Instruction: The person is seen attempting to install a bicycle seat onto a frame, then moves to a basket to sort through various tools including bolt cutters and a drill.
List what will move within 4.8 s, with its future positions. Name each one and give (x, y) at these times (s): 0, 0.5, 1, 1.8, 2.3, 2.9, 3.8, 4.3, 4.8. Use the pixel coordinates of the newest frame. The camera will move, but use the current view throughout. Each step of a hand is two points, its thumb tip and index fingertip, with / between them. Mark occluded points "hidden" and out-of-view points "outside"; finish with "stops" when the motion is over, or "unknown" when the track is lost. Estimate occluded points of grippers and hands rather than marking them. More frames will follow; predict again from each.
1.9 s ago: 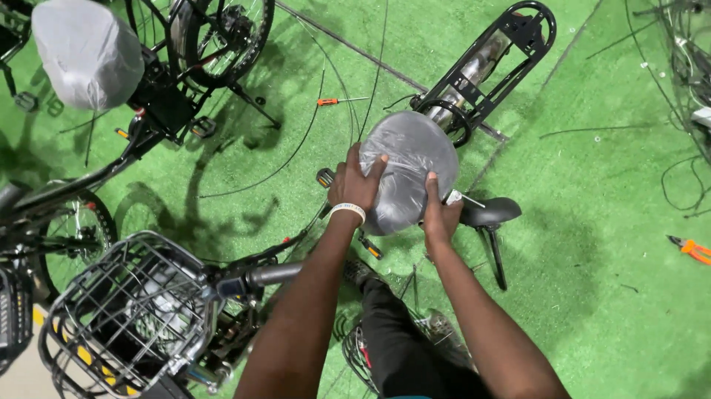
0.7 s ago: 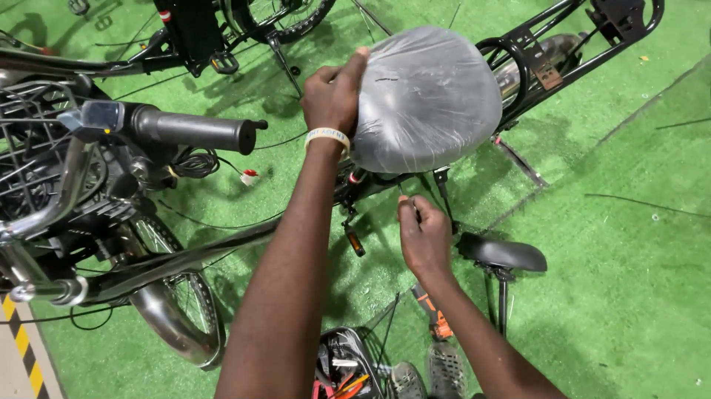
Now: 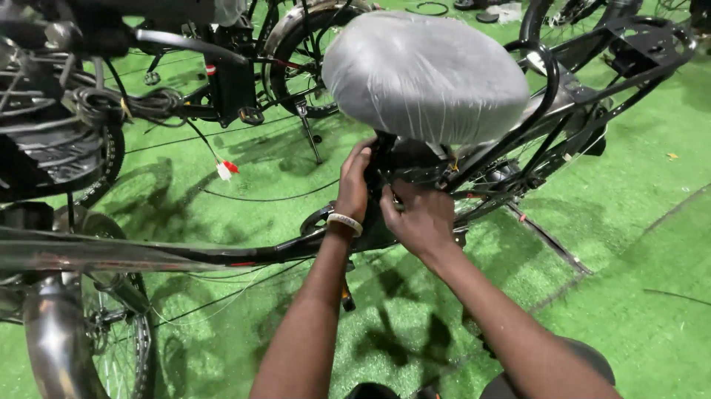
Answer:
folding hex key set: (394, 199) (384, 192) (379, 181) (382, 194) (380, 197) (388, 207) hidden hidden hidden
left hand: (369, 152)/(380, 136) (370, 165)/(368, 155) (368, 166)/(365, 159) (369, 168)/(366, 162) (367, 172)/(364, 162) (380, 178)/(367, 158) (372, 176)/(365, 163) stops
right hand: (381, 187)/(391, 199) (375, 192)/(389, 207) (388, 196)/(393, 196) (383, 200)/(373, 195) (390, 198)/(380, 183) (377, 216)/(383, 189) (407, 212)/(392, 198) (399, 202)/(394, 198) (382, 214)/(378, 194)

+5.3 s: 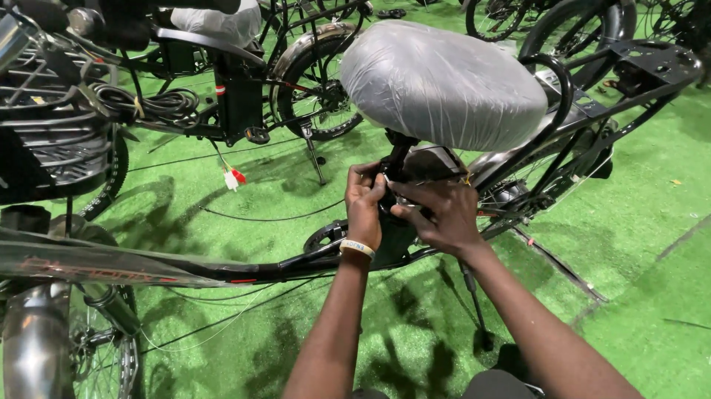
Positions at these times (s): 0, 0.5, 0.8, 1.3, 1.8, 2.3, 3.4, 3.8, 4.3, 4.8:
right hand: (396, 209)/(394, 193) (392, 199)/(389, 182) (393, 205)/(388, 183) (423, 233)/(391, 188) (410, 221)/(396, 201) (390, 206)/(393, 183) (412, 225)/(392, 191) (414, 196)/(396, 198) (426, 199)/(419, 199) (408, 223)/(423, 211)

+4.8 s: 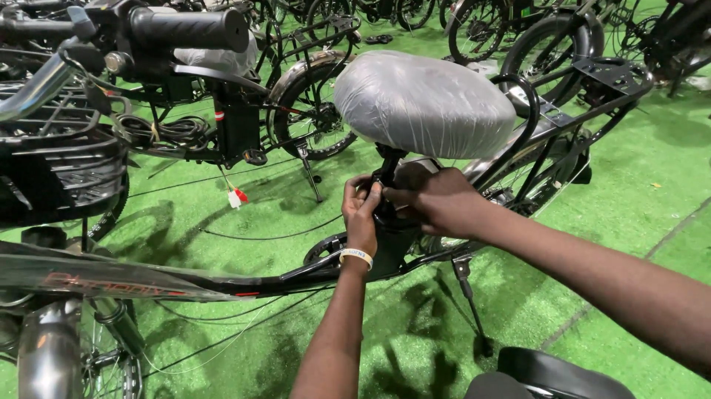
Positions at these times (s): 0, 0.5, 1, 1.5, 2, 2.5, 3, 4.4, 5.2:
folding hex key set: hidden hidden (399, 204) (400, 200) (394, 197) (395, 196) (439, 215) (475, 76) (484, 73)
left hand: (375, 186)/(369, 179) (376, 187)/(370, 180) (376, 186)/(370, 179) (375, 185)/(368, 178) (376, 179)/(372, 167) (380, 182)/(374, 167) (379, 182)/(374, 169) (417, 24)/(369, 45) (404, 18)/(367, 46)
right hand: (403, 226)/(417, 214) (401, 224)/(400, 206) (395, 221)/(386, 187) (387, 214)/(383, 192) (389, 197)/(387, 178) (391, 200)/(390, 181) (416, 234)/(429, 212) (478, 88)/(476, 58) (478, 72)/(475, 56)

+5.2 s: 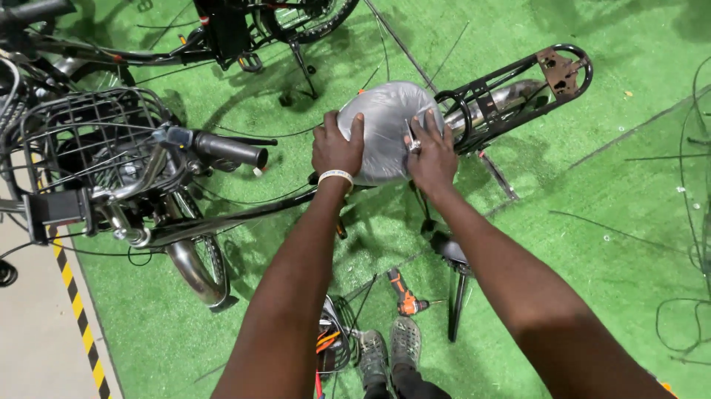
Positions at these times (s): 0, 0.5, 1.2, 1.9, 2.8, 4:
folding hex key set: (413, 143) (403, 284) outside (416, 391) (388, 361) hidden
black wire tool basket: (331, 336) (331, 336) (331, 336) (331, 336) (331, 336) (286, 344)
left hand: (360, 117)/(338, 116) (375, 283)/(371, 260) outside (406, 390)/(405, 379) (383, 376)/(380, 362) (283, 351)/(265, 346)
right hand: (409, 145)/(413, 122) (389, 268)/(379, 272) (374, 394)/(367, 380) (427, 384)/(422, 374) (384, 348)/(381, 350) (321, 343)/(336, 332)

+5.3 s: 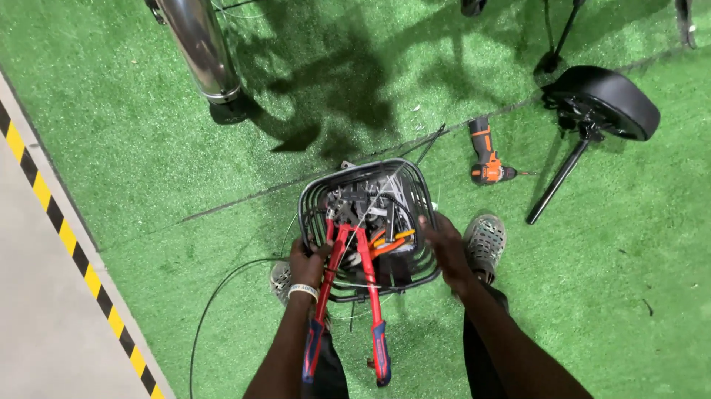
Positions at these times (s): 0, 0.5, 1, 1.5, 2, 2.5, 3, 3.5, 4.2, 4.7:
black wire tool basket: (369, 229) (324, 156) (322, 145) stops
red-handled bolt cutters: (350, 272) (350, 272) (350, 272) (350, 272) (350, 272) (350, 272) (314, 191) (321, 191) (312, 185) (312, 185)
bunch of black and silver brake cables: (239, 269) (239, 269) (239, 269) (264, 226) (300, 246) (276, 207) (315, 157) (324, 167) (275, 219) (267, 290)
left hand: (335, 242)/(316, 238) (291, 180)/(278, 180) (266, 227)/(256, 192) (268, 229)/(266, 235) (298, 255)/(317, 247) (284, 221)/(289, 210) (319, 166)/(324, 155) (327, 179)/(332, 168) (224, 241)/(232, 249) (301, 272)/(309, 279)
right hand: (419, 217)/(425, 213) (353, 160)/(379, 140) (369, 251)/(377, 255) (368, 254)/(370, 259) (289, 304)/(289, 283) (345, 231)/(349, 226) (329, 214)/(333, 213) (335, 209)/(343, 212) (505, 240)/(491, 243) (320, 260)/(303, 287)

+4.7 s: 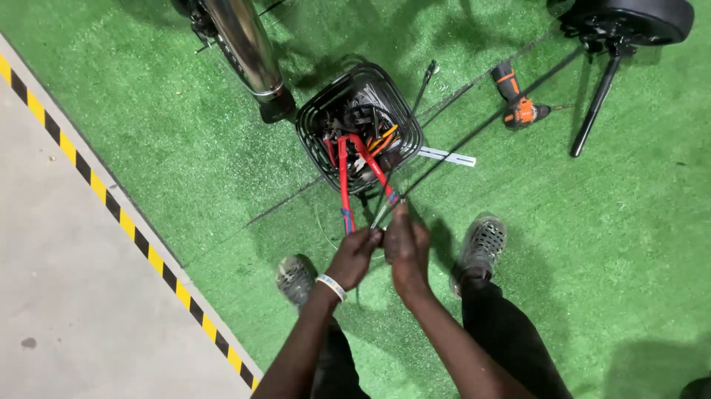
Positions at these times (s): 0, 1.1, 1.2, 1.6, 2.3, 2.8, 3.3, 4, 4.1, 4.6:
black wire tool basket: (359, 129) (359, 129) (359, 129) (359, 129) (359, 129) (359, 129) (355, 135) (361, 160) (367, 155) (367, 211)
bunch of black and silver brake cables: (384, 216) (277, 236) (311, 241) (357, 220) (333, 183) (381, 128) (328, 147) (320, 143) (324, 135) (284, 204)
left hand: (378, 236)/(386, 241) (276, 241)/(280, 254) (321, 255)/(318, 269) (364, 251)/(375, 264) (336, 237)/(341, 206) (372, 171)/(375, 179) (331, 160)/(332, 165) (318, 162)/(315, 167) (323, 154)/(321, 163) (287, 231)/(290, 240)
right hand: (401, 210)/(392, 237) (353, 257)/(325, 276) (389, 233)/(362, 251) (427, 179)/(415, 193) (348, 203)/(332, 207) (378, 147)/(370, 141) (380, 126)/(408, 108) (409, 157)/(413, 167) (414, 165)/(411, 167) (435, 217)/(434, 244)

